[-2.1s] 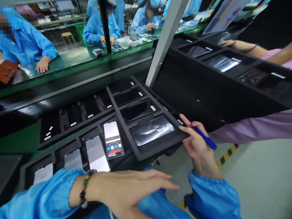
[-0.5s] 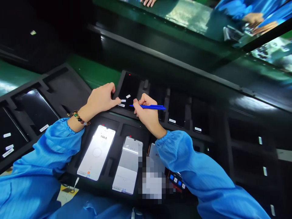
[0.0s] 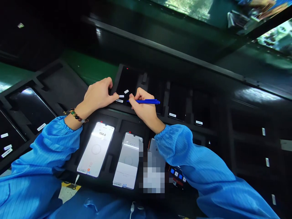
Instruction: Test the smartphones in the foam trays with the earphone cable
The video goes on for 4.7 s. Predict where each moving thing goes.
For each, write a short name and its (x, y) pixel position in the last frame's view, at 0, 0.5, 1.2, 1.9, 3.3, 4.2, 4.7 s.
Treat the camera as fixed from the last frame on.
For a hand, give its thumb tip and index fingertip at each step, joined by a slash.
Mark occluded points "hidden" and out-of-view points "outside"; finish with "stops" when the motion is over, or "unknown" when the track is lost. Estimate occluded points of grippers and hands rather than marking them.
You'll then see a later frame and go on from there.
blue pen: (146, 102) (146, 101) (187, 107) (183, 113) (224, 122) (213, 122) (215, 122)
right hand: (128, 94)/(138, 102) (129, 95)/(139, 103) (163, 93)/(171, 103) (163, 102)/(173, 112) (203, 103)/(204, 114) (192, 108)/(198, 120) (193, 108)/(200, 120)

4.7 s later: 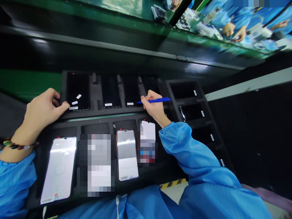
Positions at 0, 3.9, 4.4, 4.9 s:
blue pen: (156, 100) hidden hidden (184, 204)
black foam tray with four dark phones: (120, 91) (142, 103) (214, 143) (214, 143)
left hand: (68, 103)/(60, 100) (145, 164)/(129, 141) outside (143, 152)/(137, 140)

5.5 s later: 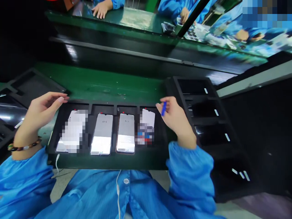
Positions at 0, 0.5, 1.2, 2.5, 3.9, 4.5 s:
blue pen: (164, 108) (146, 95) stops
right hand: (155, 104)/(160, 103) (150, 109)/(156, 100) (154, 123)/(158, 112) (154, 135)/(150, 126) (164, 124)/(159, 115) (168, 137)/(163, 130)

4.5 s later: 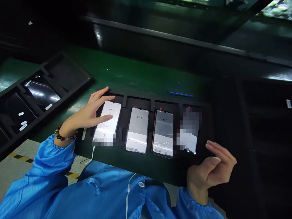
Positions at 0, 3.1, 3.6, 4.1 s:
white charging cables: hidden (76, 154) (102, 137) hidden
left hand: (113, 119)/(115, 99) (5, 160)/(23, 148) (88, 140)/(94, 140) unknown

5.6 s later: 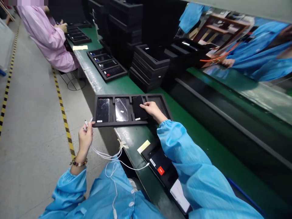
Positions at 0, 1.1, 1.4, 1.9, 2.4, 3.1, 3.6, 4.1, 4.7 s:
white charging cables: (101, 154) (135, 164) (135, 165) (137, 165) (143, 163) (116, 153) (107, 151) (105, 151) (106, 156)
black smartphone with white label: (140, 108) (141, 116) (141, 116) (141, 116) (141, 116) (141, 113) stops
black smartphone with white label: (103, 110) (103, 110) (103, 110) (103, 110) (103, 110) (103, 110) (103, 110) (102, 111) (103, 118)
left hand: (94, 122)/(95, 125) (149, 125)/(148, 129) (149, 125)/(149, 131) (147, 124)/(148, 131) (146, 124)/(148, 131) (102, 126)/(105, 129) (94, 125)/(94, 124) (94, 127)/(94, 126) (103, 133)/(106, 133)
right hand: (139, 106)/(144, 109) (136, 104)/(137, 104) (137, 104)/(138, 105) (138, 104)/(139, 105) (139, 104)/(139, 106) (123, 105)/(123, 105) (106, 103)/(107, 107) (104, 109)/(108, 109) (105, 107)/(106, 106)

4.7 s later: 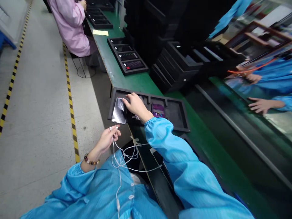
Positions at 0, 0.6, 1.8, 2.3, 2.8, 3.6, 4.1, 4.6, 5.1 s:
white charging cables: (119, 150) (126, 146) (227, 203) stops
left hand: (120, 127)/(120, 127) (121, 124)/(121, 126) (122, 165)/(118, 163) (194, 170)/(191, 160) (193, 154)/(186, 147) (184, 159)/(183, 155) (182, 156)/(180, 153) (174, 176)/(175, 172) (179, 173)/(160, 168)

